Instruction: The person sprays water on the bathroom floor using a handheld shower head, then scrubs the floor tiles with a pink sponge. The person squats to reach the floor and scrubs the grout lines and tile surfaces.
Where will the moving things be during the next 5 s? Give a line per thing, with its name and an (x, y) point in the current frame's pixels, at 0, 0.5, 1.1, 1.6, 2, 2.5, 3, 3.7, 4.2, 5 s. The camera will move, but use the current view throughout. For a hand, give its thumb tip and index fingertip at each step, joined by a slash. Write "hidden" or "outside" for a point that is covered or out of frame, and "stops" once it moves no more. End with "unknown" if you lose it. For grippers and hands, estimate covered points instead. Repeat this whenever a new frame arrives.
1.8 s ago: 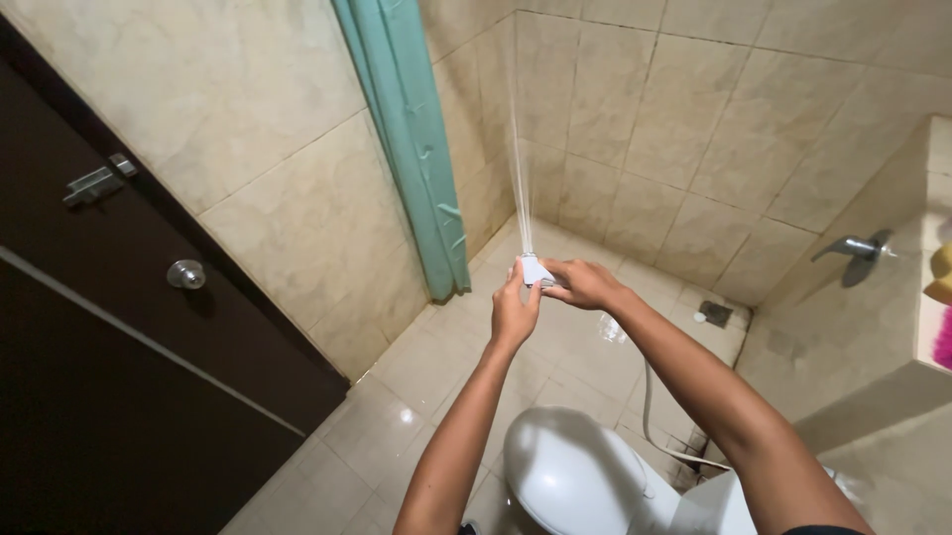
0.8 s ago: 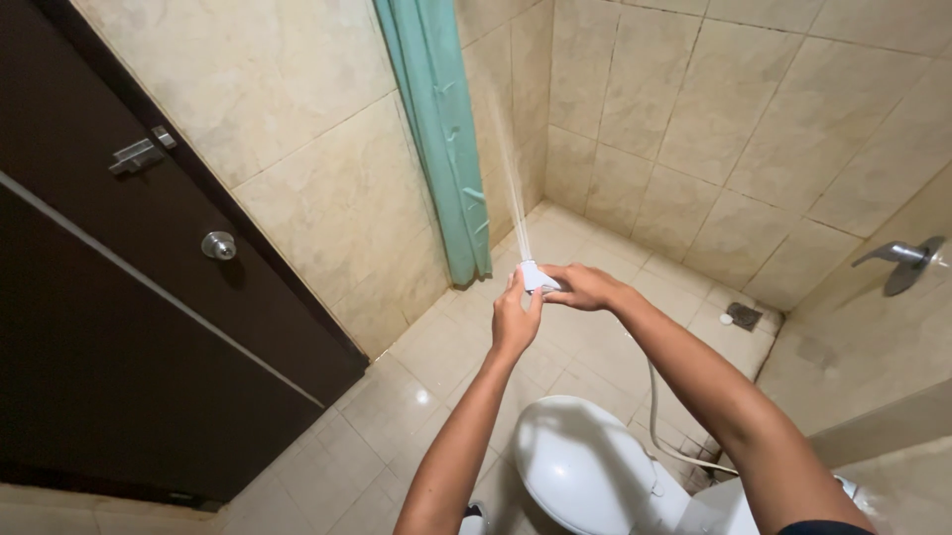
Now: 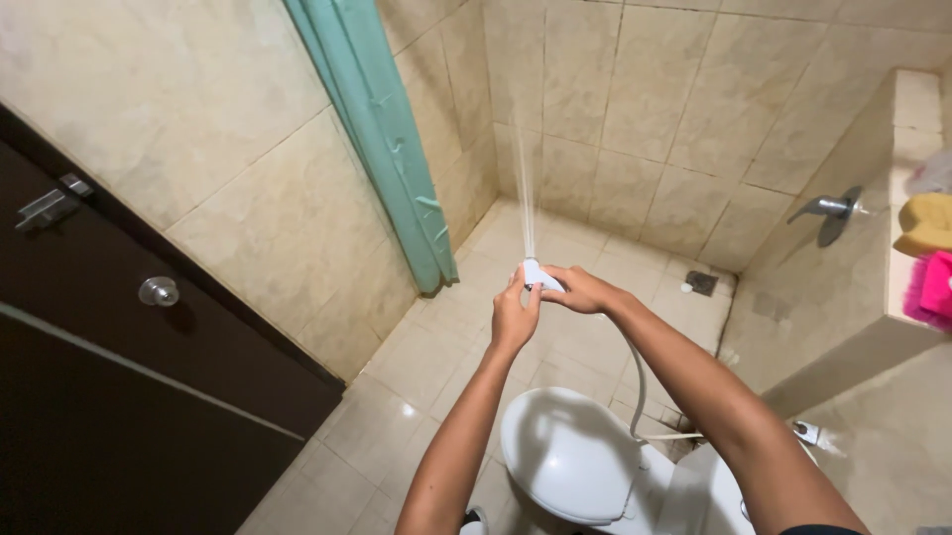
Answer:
white handheld sprayer with hose: (540, 276) (580, 282) (605, 297) (652, 304) (708, 322) (745, 354) (725, 379) (690, 385) stops
left hand: (538, 284)/(522, 263) (577, 289)/(563, 267) (603, 303)/(590, 281) (650, 310)/(642, 284) (704, 327)/(702, 300) (743, 360)/(738, 332) (722, 381)/(713, 357) (690, 386)/(680, 370) (683, 381)/(674, 370) (690, 382)/(680, 370)
right hand: (540, 296)/(533, 277) (578, 300)/(571, 282) (600, 315)/(595, 299) (644, 320)/(643, 302) (695, 335)/(698, 321) (729, 367)/(729, 353) (715, 387)/(710, 386) (683, 392)/(679, 398) (679, 388)/(671, 392) (686, 388)/(683, 396)

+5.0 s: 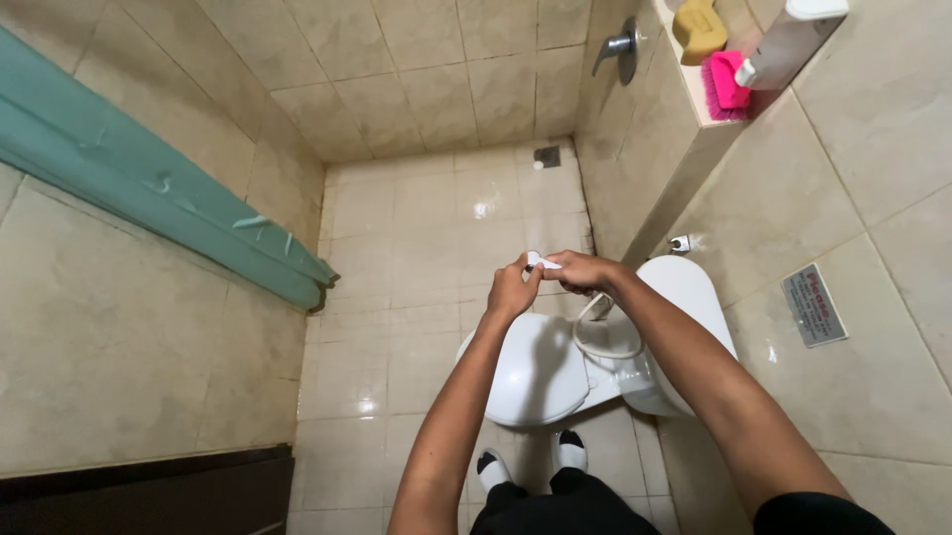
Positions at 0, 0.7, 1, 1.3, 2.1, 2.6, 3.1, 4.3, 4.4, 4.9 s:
white handheld sprayer with hose: (541, 262) (540, 261) (536, 261) (526, 258) (474, 254) (426, 271) (392, 296) (339, 328) stops
left hand: (541, 265)/(532, 256) (539, 264)/(532, 256) (536, 264)/(523, 253) (525, 263)/(513, 250) (473, 263)/(455, 245) (427, 280)/(405, 264) (391, 309)/(370, 295) (346, 342)/(316, 328) (347, 341)/(318, 328) (339, 345)/(312, 330)
right hand: (539, 272)/(543, 280) (535, 270)/(542, 279) (534, 271)/(541, 279) (523, 269)/(527, 275) (476, 270)/(468, 257) (432, 288)/(421, 274) (400, 315)/(386, 295) (357, 345)/(325, 320) (356, 346)/(327, 321) (347, 350)/(323, 326)

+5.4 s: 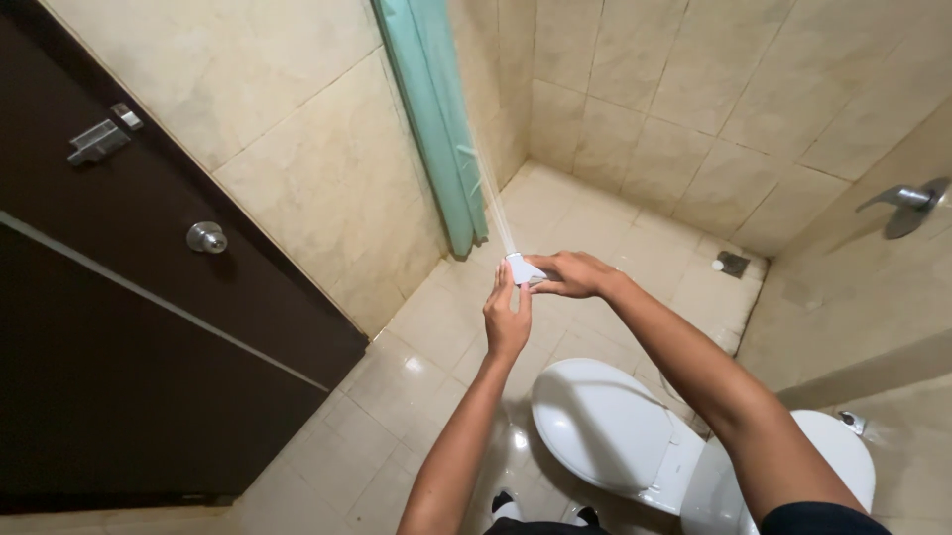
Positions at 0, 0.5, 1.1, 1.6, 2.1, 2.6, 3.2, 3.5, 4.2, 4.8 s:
white handheld sprayer with hose: (525, 270) (527, 276) (539, 276) (557, 261) (570, 245) (588, 235) (604, 218) (602, 219) (590, 213) (546, 235)
left hand: (525, 285)/(508, 261) (523, 288)/(508, 267) (533, 287)/(521, 267) (552, 275)/(540, 250) (567, 258)/(554, 235) (583, 246)/(570, 224) (598, 227)/(587, 203) (597, 226)/(585, 204) (589, 228)/(571, 201) (553, 252)/(527, 226)
right hand: (530, 292)/(518, 261) (528, 297)/(516, 276) (538, 300)/(532, 279) (556, 285)/(555, 255) (571, 267)/(568, 241) (589, 255)/(584, 228) (602, 239)/(599, 216) (602, 238)/(597, 215) (595, 235)/(585, 205) (556, 254)/(542, 223)

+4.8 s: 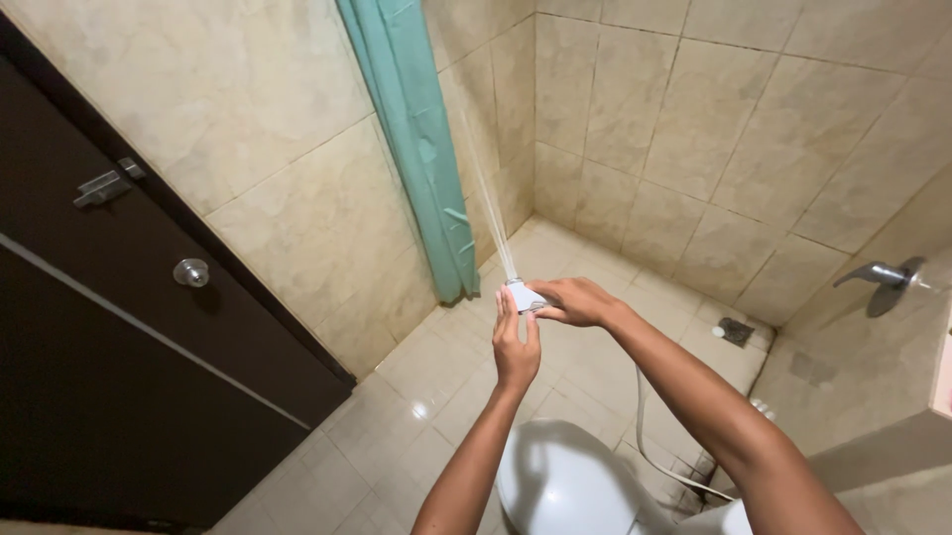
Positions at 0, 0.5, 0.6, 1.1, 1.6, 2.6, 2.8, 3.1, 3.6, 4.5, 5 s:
white handheld sprayer with hose: (525, 297) (492, 308) (489, 310) (502, 318) (525, 315) (570, 299) (587, 298) (616, 293) (686, 312) (799, 366) (756, 374)
left hand: (530, 314)/(508, 288) (493, 323)/(471, 301) (491, 324)/(469, 302) (498, 329)/(480, 309) (525, 325)/(508, 303) (572, 315)/(555, 288) (589, 313)/(572, 285) (618, 308)/(602, 278) (684, 324)/(674, 291) (791, 374)/(795, 340) (752, 378)/(745, 349)
right hand: (533, 316)/(523, 286) (495, 328)/(482, 306) (492, 328)/(479, 309) (500, 339)/(493, 327) (524, 332)/(523, 318) (574, 319)/(567, 290) (592, 318)/(586, 286) (620, 315)/(618, 286) (683, 332)/(688, 305) (782, 382)/(801, 363) (746, 390)/(744, 368)

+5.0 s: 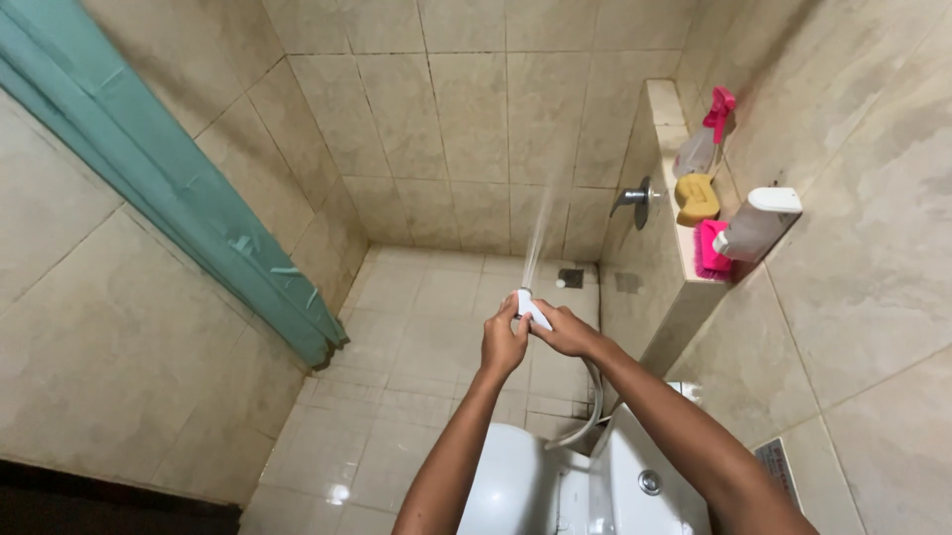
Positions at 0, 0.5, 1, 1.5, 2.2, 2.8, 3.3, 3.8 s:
white handheld sprayer with hose: (531, 308) (521, 315) (493, 320) (454, 330) (381, 364) (332, 408) (325, 448) (283, 486)
left hand: (527, 313)/(516, 292) (516, 321)/(504, 299) (489, 324)/(478, 305) (451, 336)/(437, 319) (381, 371)/(365, 358) (329, 416)/(314, 405) (320, 457)/(304, 447) (283, 497)/(261, 489)
right hand: (528, 324)/(524, 306) (518, 336)/(520, 309) (492, 335)/(489, 310) (457, 347)/(449, 323) (386, 379)/(374, 363) (334, 422)/(323, 410) (329, 460)/(317, 449) (291, 499)/(276, 487)

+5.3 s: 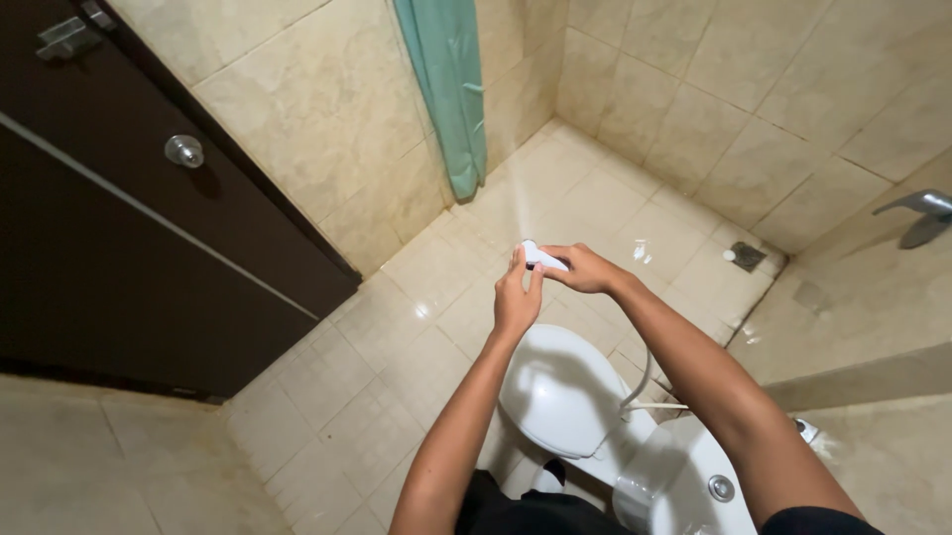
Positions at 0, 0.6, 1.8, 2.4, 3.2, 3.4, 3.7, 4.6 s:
white handheld sprayer with hose: (540, 257) (595, 244) (608, 260) (576, 256) (603, 230) (625, 230) (649, 240) (706, 260)
left hand: (539, 266)/(522, 246) (595, 257)/(578, 232) (607, 267)/(590, 246) (575, 264)/(558, 245) (600, 237)/(589, 219) (622, 238)/(611, 219) (644, 246)/(637, 227) (700, 264)/(695, 245)
right hand: (540, 272)/(532, 257) (595, 263)/(590, 235) (605, 269)/(599, 266) (574, 267)/(569, 262) (599, 238)/(594, 232) (620, 238)/(616, 231) (644, 245)/(640, 240) (698, 264)/(696, 257)

